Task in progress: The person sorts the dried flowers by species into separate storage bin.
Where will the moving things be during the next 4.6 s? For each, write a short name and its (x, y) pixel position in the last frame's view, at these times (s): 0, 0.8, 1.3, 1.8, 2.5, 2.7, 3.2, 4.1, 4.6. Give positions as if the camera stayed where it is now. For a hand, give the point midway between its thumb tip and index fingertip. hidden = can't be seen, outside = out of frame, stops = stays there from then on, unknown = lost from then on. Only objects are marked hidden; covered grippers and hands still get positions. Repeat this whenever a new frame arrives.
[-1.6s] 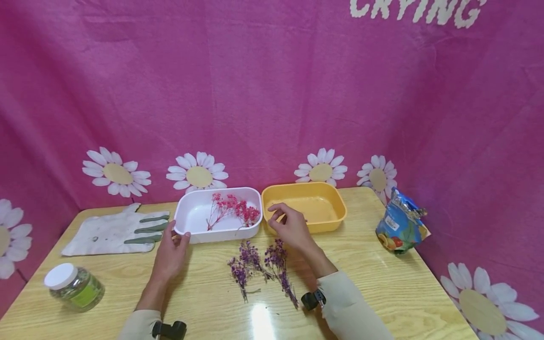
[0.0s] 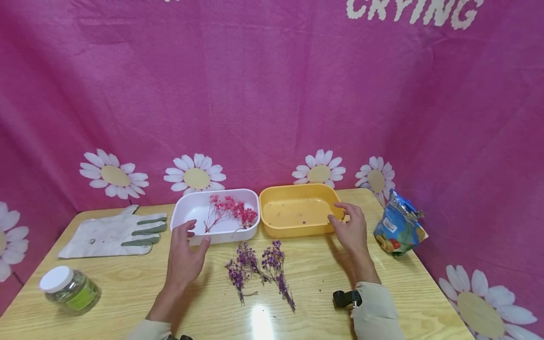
small purple dried flower sprig: (236, 276) (236, 276) (236, 275) (234, 277) (233, 273) (236, 267) (246, 254) (266, 222) (270, 204)
left hand: (208, 227) (236, 246) (243, 266) (240, 271) (240, 268) (242, 263) (254, 250) (273, 221) (274, 206)

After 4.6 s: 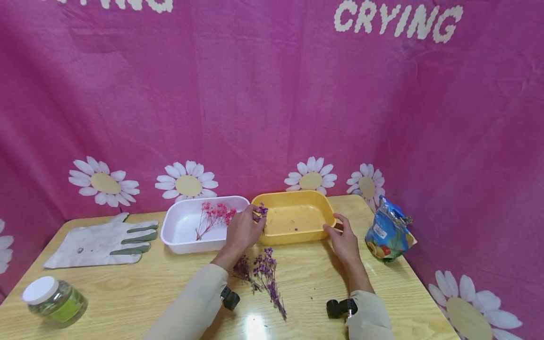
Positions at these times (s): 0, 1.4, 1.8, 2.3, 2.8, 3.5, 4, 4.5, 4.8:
small purple dried flower sprig: (262, 211) (266, 224) stops
medium purple dried flower sprig: (244, 270) (244, 270) (244, 270) (243, 265) (242, 263) (244, 266) (245, 263) (241, 259) (244, 251)
left hand: (266, 212) (265, 242) (258, 251) (254, 262) (254, 274) (242, 273) (240, 272) (241, 269) (245, 264)

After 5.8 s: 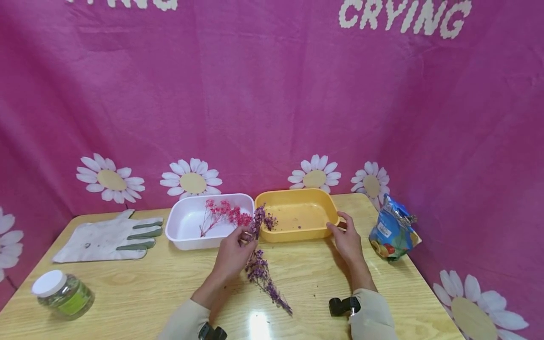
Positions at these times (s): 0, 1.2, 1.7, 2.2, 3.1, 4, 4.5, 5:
medium purple dried flower sprig: (258, 221) (272, 213) (281, 217) stops
left hand: (261, 233) (272, 212) (268, 230) (268, 247) (269, 269) (270, 275) (267, 277) (261, 273)

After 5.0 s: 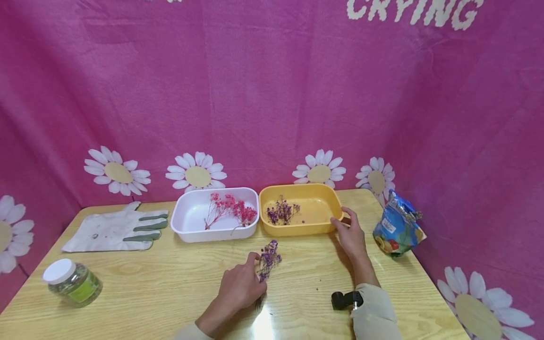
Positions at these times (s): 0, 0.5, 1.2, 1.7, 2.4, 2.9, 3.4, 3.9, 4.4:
long purple dried flower sprig: (267, 263) (264, 257) (262, 239) (267, 220) (272, 202) (274, 195) (280, 206) stops
left hand: (265, 267) (261, 264) (263, 247) (268, 231) (275, 210) (276, 202) (278, 201) (272, 205) (262, 214)

